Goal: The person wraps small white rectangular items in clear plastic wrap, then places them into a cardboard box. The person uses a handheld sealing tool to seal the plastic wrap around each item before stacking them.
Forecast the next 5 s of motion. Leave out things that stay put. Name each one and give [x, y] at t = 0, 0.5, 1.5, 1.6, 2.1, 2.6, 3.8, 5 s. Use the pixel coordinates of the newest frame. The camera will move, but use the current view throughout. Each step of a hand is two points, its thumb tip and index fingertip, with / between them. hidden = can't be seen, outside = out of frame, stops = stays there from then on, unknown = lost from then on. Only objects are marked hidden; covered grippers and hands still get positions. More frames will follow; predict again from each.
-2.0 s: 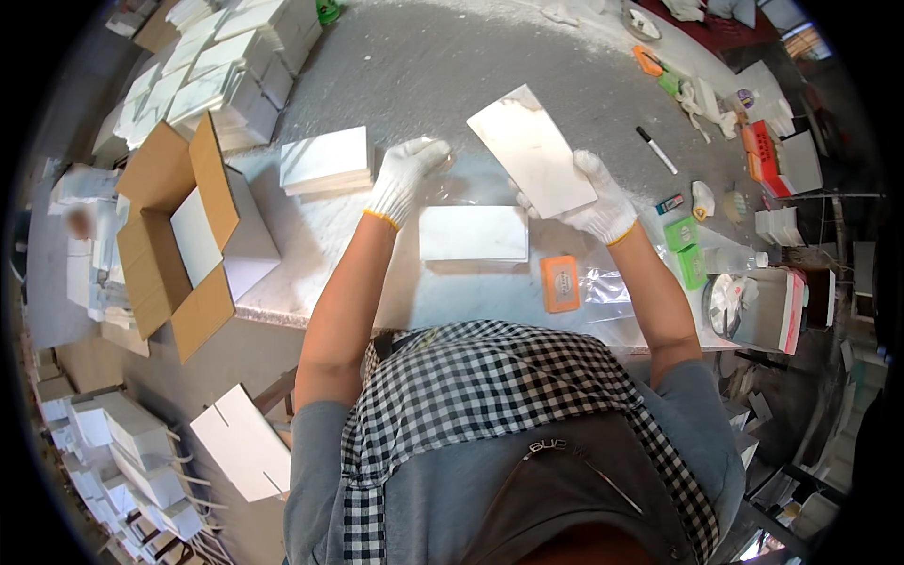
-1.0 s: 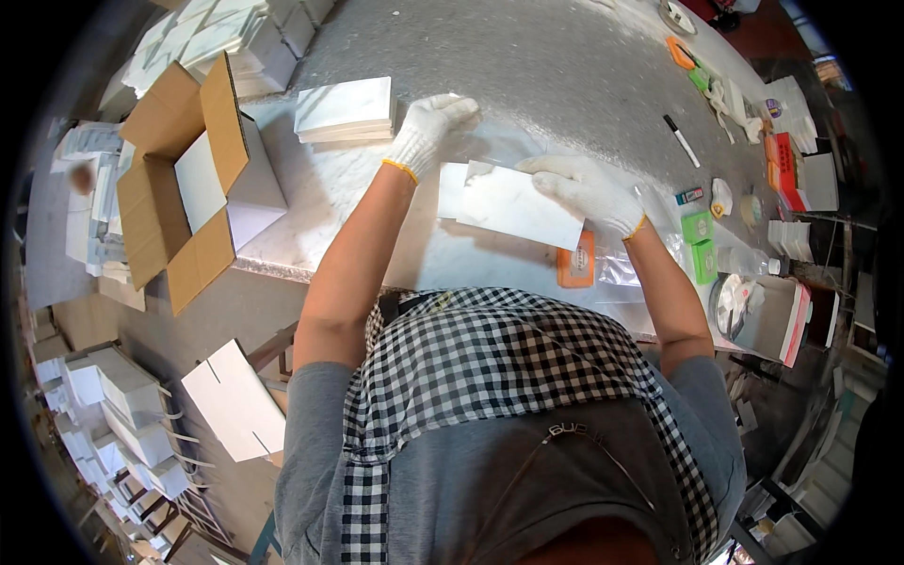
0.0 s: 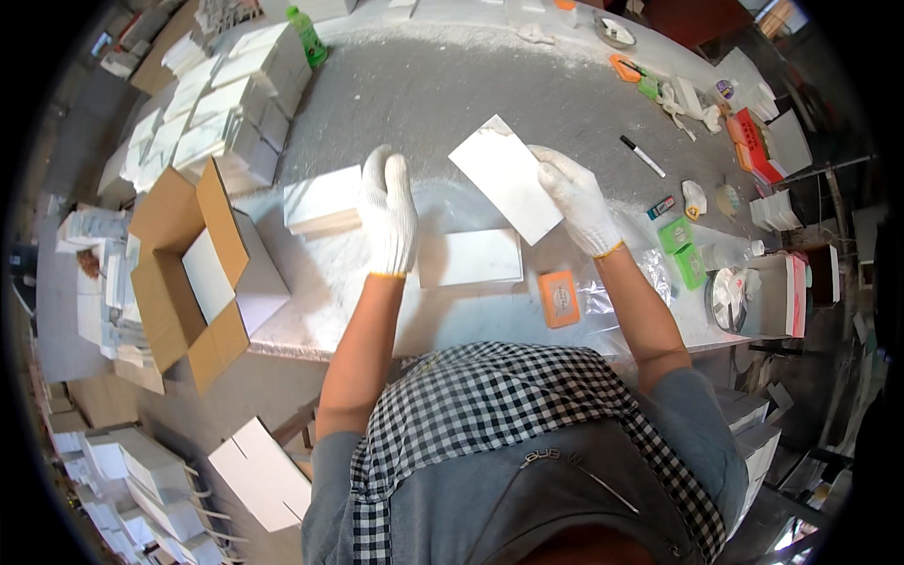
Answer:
white marble tile with brown corner: [506, 179] [477, 160] [486, 184] [488, 184] [492, 166] [490, 135] hidden [482, 101]
plain white marble tile: [469, 257] [469, 257] [469, 257] [469, 257] [469, 257] [469, 257] [469, 257] [512, 195]
left hand: [402, 158]/[390, 151] [446, 143]/[465, 143] [456, 165]/[470, 162] [455, 165]/[472, 163] [456, 179]/[472, 183] [426, 198]/[444, 203] [367, 278]/[376, 277] [414, 295]/[413, 286]
right hand: [538, 168]/[523, 155] [506, 173]/[499, 141] [522, 126]/[497, 121] [524, 123]/[497, 121] [533, 107]/[503, 107] [542, 94]/[518, 92] [519, 101]/[515, 103] [546, 179]/[490, 193]

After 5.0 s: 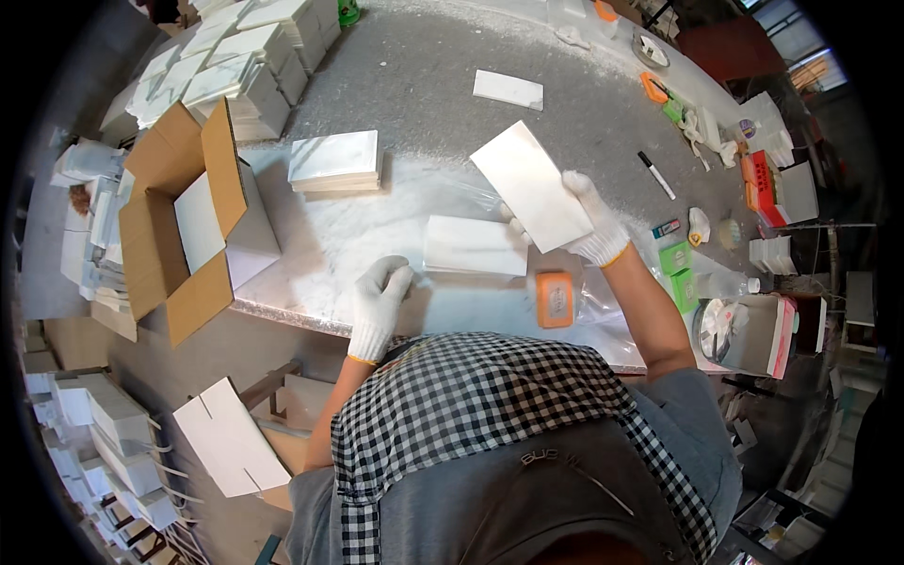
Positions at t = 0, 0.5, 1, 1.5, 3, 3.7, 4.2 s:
white marble tile with brown corner: [508, 89] [508, 89] [508, 89] [504, 93] [435, 202] [367, 140] [366, 146]
plain white marble tile: [531, 186] [491, 266] [475, 248] stops
green sanding block: [674, 258] [674, 258] [674, 258] [674, 258] [658, 226] [504, 153] [416, 155]
left hand: [411, 271]/[410, 262] [458, 236]/[464, 212] [428, 163]/[415, 153] [490, 108]/[502, 78] [459, 192]/[410, 184] [387, 117]/[337, 113] [365, 123]/[332, 113]
right hand: [570, 177]/[508, 180] [513, 301]/[492, 251] [486, 259]/[488, 220] [589, 255]/[600, 237] [647, 236]/[675, 220] [498, 155]/[521, 126] [410, 151]/[418, 133]

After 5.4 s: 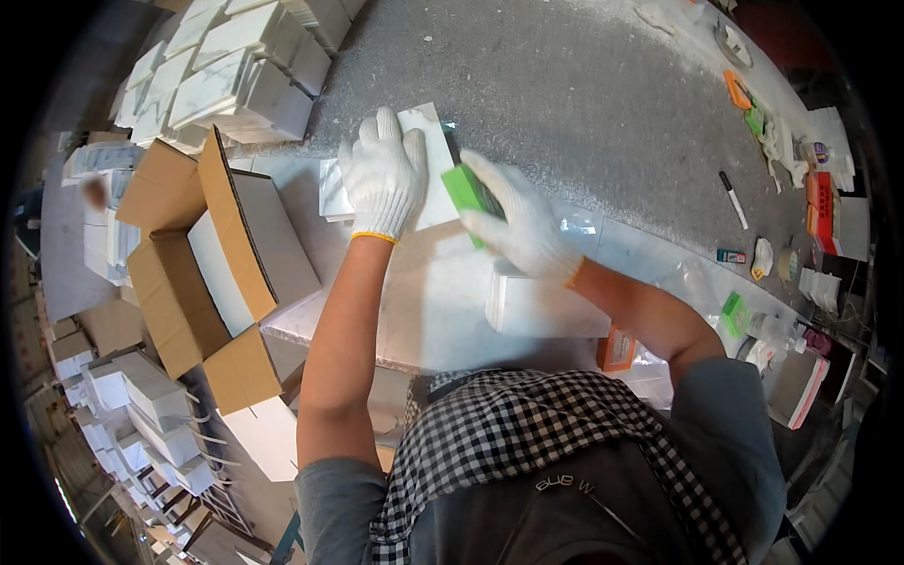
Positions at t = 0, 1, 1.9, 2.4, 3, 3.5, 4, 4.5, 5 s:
white marble tile with brown corner: [421, 168] [422, 169] [424, 167] [422, 166] [420, 165] [420, 163] [429, 142] [415, 163] [416, 165]
green sanding block: [470, 202] [471, 208] [453, 165] [460, 181] [462, 195] [508, 96] [542, 149] [485, 182] [472, 189]
left hand: [414, 132]/[389, 120] [417, 132]/[392, 121] [415, 131]/[390, 119] [417, 131]/[390, 119] [420, 132]/[396, 117] [443, 139]/[377, 110] [440, 164]/[432, 121] [443, 202]/[420, 124] [452, 205]/[426, 130]
right hand: [465, 198]/[467, 139] [461, 215]/[455, 159] [447, 174]/[455, 117] [453, 196]/[457, 134] [455, 202]/[454, 141] [500, 94]/[518, 58] [541, 152]/[550, 111] [482, 190]/[501, 138] [464, 194]/[481, 138]

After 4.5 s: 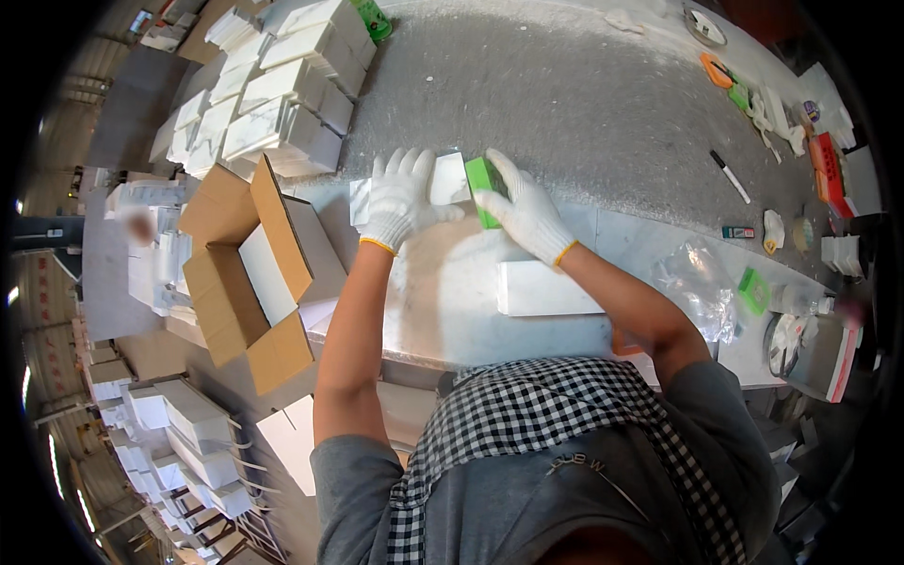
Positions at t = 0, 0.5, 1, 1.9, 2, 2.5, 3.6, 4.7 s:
green sanding block: [484, 191] [475, 198] [480, 211] [543, 131] [566, 132] [645, 164] stops
orange sanding block: [624, 339] [624, 339] [624, 339] [624, 339] [624, 339] [624, 339] [525, 188] [482, 201]
right hand: [480, 195]/[493, 152] [465, 200]/[476, 154] [470, 206]/[480, 161] [540, 146]/[553, 107] [561, 148]/[575, 109] [752, 280]/[767, 261] [518, 186]/[529, 146] [470, 183]/[485, 159]

